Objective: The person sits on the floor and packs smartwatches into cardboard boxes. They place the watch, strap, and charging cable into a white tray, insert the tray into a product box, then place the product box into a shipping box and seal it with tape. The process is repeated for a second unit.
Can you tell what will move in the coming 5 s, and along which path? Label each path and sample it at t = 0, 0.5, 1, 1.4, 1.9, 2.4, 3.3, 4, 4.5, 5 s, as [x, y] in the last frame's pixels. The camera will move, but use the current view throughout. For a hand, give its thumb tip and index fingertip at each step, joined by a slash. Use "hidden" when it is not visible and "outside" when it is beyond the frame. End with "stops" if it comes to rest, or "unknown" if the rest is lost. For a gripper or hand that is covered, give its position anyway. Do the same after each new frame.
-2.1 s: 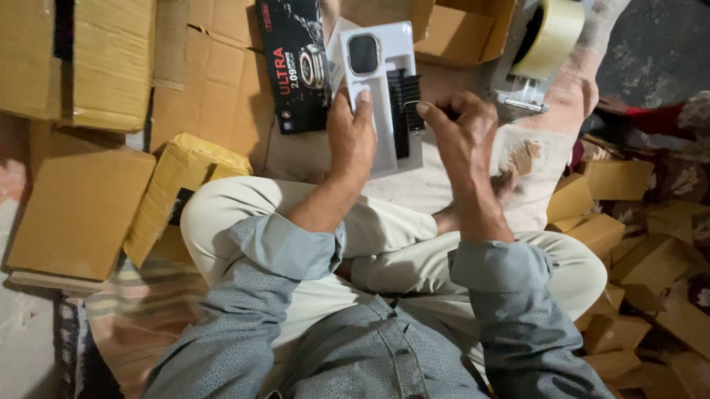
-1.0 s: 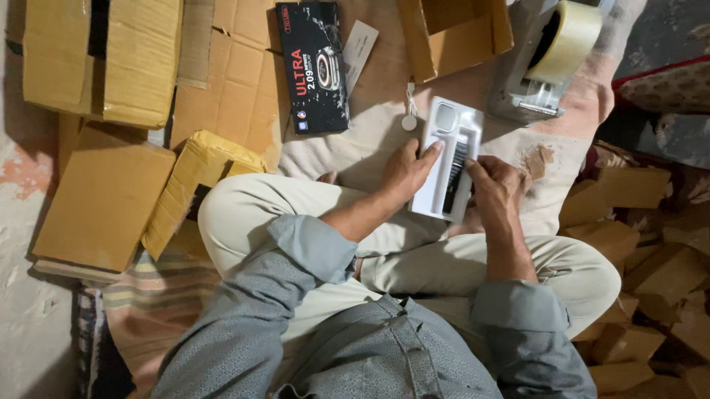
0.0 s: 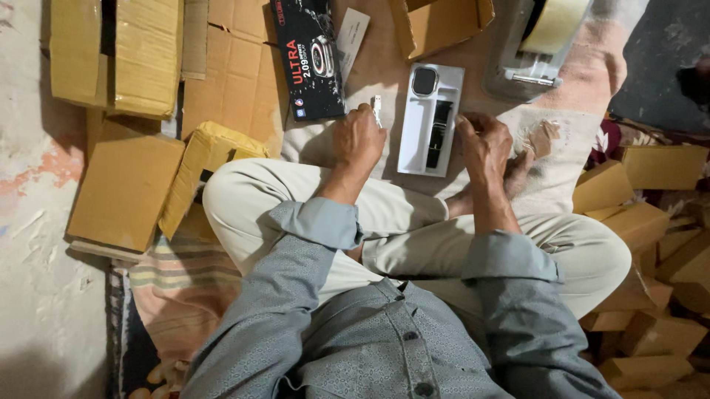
white charging cable: [376, 111] [408, 134] [413, 124] [407, 125] [410, 116] [412, 120] [437, 110] stops
white paper leaflet: [351, 40] [351, 40] [351, 40] [351, 40] [351, 40] [351, 40] [351, 40] [351, 40] [351, 40] [370, 39]
left hand: [380, 128]/[367, 118] [411, 138]/[403, 134] [380, 90]/[384, 100] [383, 112]/[381, 114] [388, 111]/[385, 117] [413, 130]/[403, 130] [416, 63]/[371, 53] unknown
right hand: [462, 118]/[467, 116] [441, 128]/[444, 113] [424, 140]/[426, 139] [411, 134]/[420, 136] [417, 134]/[420, 139] [419, 137]/[420, 146] [454, 127]/[458, 125] [453, 129]/[457, 128] [455, 128]/[456, 125] [468, 125]/[468, 119]

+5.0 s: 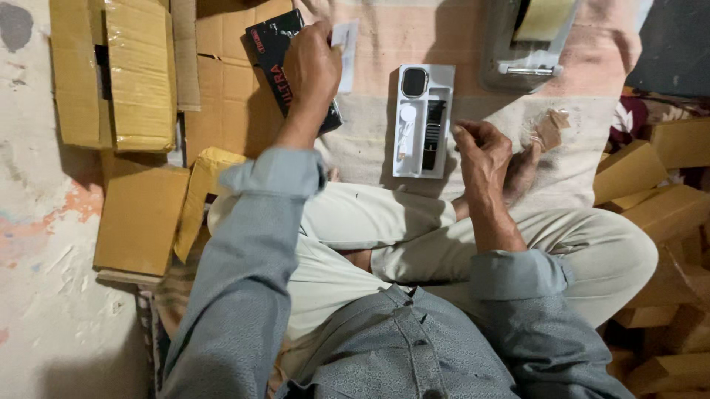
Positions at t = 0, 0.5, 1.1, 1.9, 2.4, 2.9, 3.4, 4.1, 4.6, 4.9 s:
white tray with smartwatch: [424, 121] [424, 121] [413, 120] [400, 101] [409, 96] [408, 96] [404, 95] [442, 81] [456, 74] [447, 77]
black watch strap: [433, 135] [433, 135] [433, 135] [433, 135] [433, 135] [433, 135] [404, 123] [448, 186] [501, 164] [485, 171]
white charging cable: [405, 129] [405, 129] [405, 129] [405, 129] [405, 129] [405, 129] [394, 100] [432, 167] [497, 138] [474, 147]
white paper leaflet: [345, 55] [406, 129] [386, 116] [386, 116] [407, 103] [399, 100] [370, 66] hidden [149, 62] [267, 100]
left hand: [338, 42]/[329, 41] [408, 118]/[401, 114] [387, 112]/[376, 106] [351, 62]/[355, 33] [400, 111]/[390, 79] [390, 107]/[383, 91] [344, 71]/[344, 61] [343, 41]/[341, 30] [170, 48]/[188, 37] [355, 74]/[356, 48]
right hand: [458, 127]/[461, 121] [421, 136]/[423, 140] [441, 124]/[447, 135] [421, 136]/[415, 129] [434, 122]/[421, 126] [433, 118]/[422, 125] [427, 115]/[419, 119] [466, 119]/[459, 111] [478, 113]/[472, 104] [470, 115]/[465, 109]

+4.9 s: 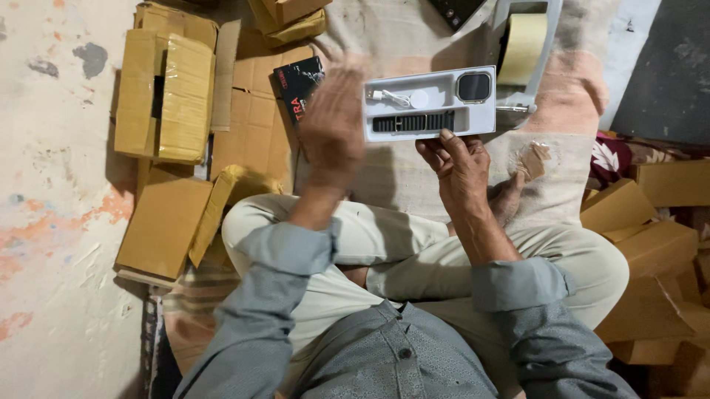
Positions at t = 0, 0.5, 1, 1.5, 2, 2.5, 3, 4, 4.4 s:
white tray with smartwatch: [429, 104] [429, 108] [429, 111] [429, 109] [438, 118] hidden hidden hidden hidden
white paper leaflet: [281, 68] [423, 102] [412, 111] [447, 122] [481, 118] hidden hidden hidden hidden
black ULTRA product box lid: [304, 100] [304, 100] [313, 104] [394, 73] [442, 87] [439, 98] [399, 116] [401, 126] [398, 127]
left hand: [354, 94]/[356, 76] [417, 128]/[422, 104] [350, 123]/[288, 92] [378, 109]/[391, 49] [420, 126]/[450, 69] [407, 151]/[454, 83] [375, 143]/[417, 103] [361, 121]/[350, 122] [359, 119]/[352, 129]
right hand: [448, 133]/[445, 129] [446, 136]/[443, 130] [449, 136]/[444, 130] [453, 134]/[445, 127] [456, 129]/[451, 124] [455, 140]/[447, 126] [432, 148]/[425, 154] [440, 143]/[449, 142] [438, 143]/[448, 142]

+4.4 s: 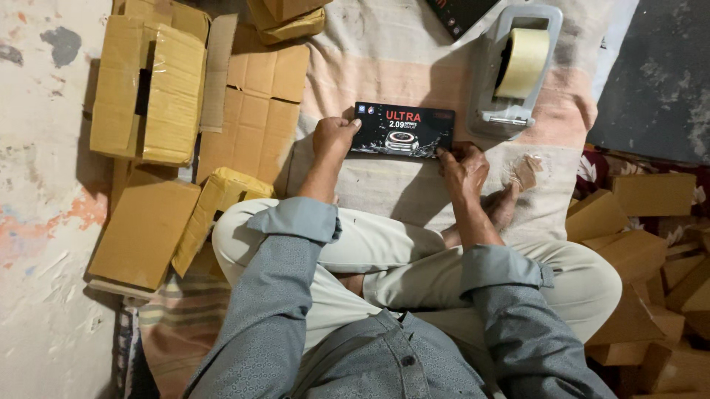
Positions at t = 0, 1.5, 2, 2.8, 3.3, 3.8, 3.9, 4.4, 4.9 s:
black ULTRA product box lid: [402, 132] [425, 121] [477, 229] [418, 154] [413, 121] [414, 136] stops
small brown cardboard shipping box: [291, 8] outside [410, 91] [417, 130] [422, 120] [426, 115] [427, 118] [421, 132] [425, 132]
left hand: [360, 122]/[352, 131] [316, 35]/outside [390, 132]/[406, 107] [407, 183]/[415, 174] [401, 178]/[400, 183] [396, 170]/[394, 164] [397, 174]/[395, 168] [396, 181]/[398, 154] [398, 161]/[388, 111]
right hand: [441, 150]/[450, 150] [425, 129]/[418, 143] [488, 209]/[476, 198] [440, 125]/[437, 126] [432, 97]/[434, 101] [409, 174]/[411, 165] [402, 187]/[406, 171] [433, 193]/[442, 179] [438, 178]/[471, 141]

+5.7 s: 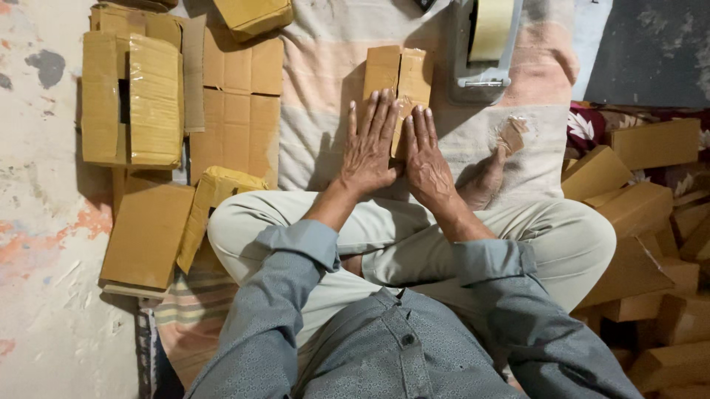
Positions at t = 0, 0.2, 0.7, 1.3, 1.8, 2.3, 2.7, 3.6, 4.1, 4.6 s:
small brown cardboard shipping box: [397, 102] [398, 104] [403, 87] [402, 104] [401, 94] [402, 93] [405, 93] [397, 101] [404, 100] [365, 104]
strip of clear tape: hidden hidden hidden hidden [482, 98] [464, 121] [464, 130] [401, 96] [407, 105] [364, 104]
left hand: [401, 161]/[393, 100] [398, 147]/[405, 99] [449, 147]/[430, 81] [447, 100]/[428, 85] [453, 108]/[437, 96] [449, 108]/[437, 107] [443, 104]/[434, 83] [385, 118]/[355, 86] [422, 80]/[389, 46] [346, 95]/[306, 104]
right hand: [406, 159]/[413, 117] [418, 161]/[416, 118] [507, 94]/[516, 87] [492, 66]/[498, 78] [479, 113]/[474, 124] [473, 119]/[471, 131] [469, 133]/[468, 144] [401, 99]/[407, 111] [400, 121]/[412, 139] [392, 106]/[425, 106]

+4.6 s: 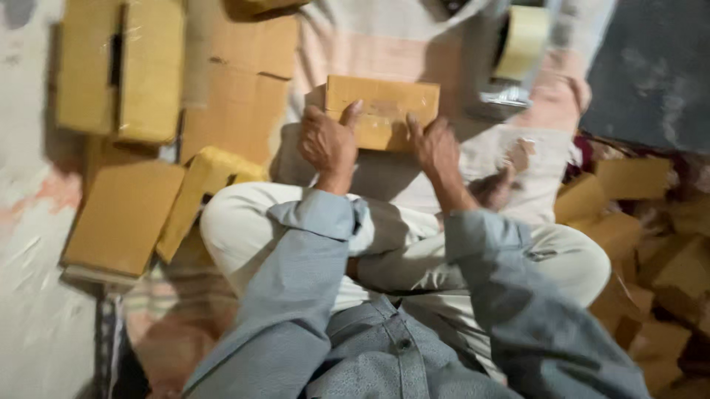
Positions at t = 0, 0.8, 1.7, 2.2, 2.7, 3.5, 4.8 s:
small brown cardboard shipping box: [382, 114] [379, 122] [380, 122] [376, 108] [383, 130] [384, 134] [382, 124]
left hand: [366, 103]/[321, 106] [366, 89]/[340, 98] [387, 162]/[377, 103] [388, 131]/[370, 91] [387, 159]/[375, 102] [365, 90]/[347, 97] [329, 90]/[323, 102]
right hand: [408, 120]/[438, 123] [386, 87]/[408, 90] [376, 162]/[388, 102] [387, 138]/[389, 93] [383, 166]/[386, 109] [405, 86]/[418, 90] [442, 75]/[438, 87]

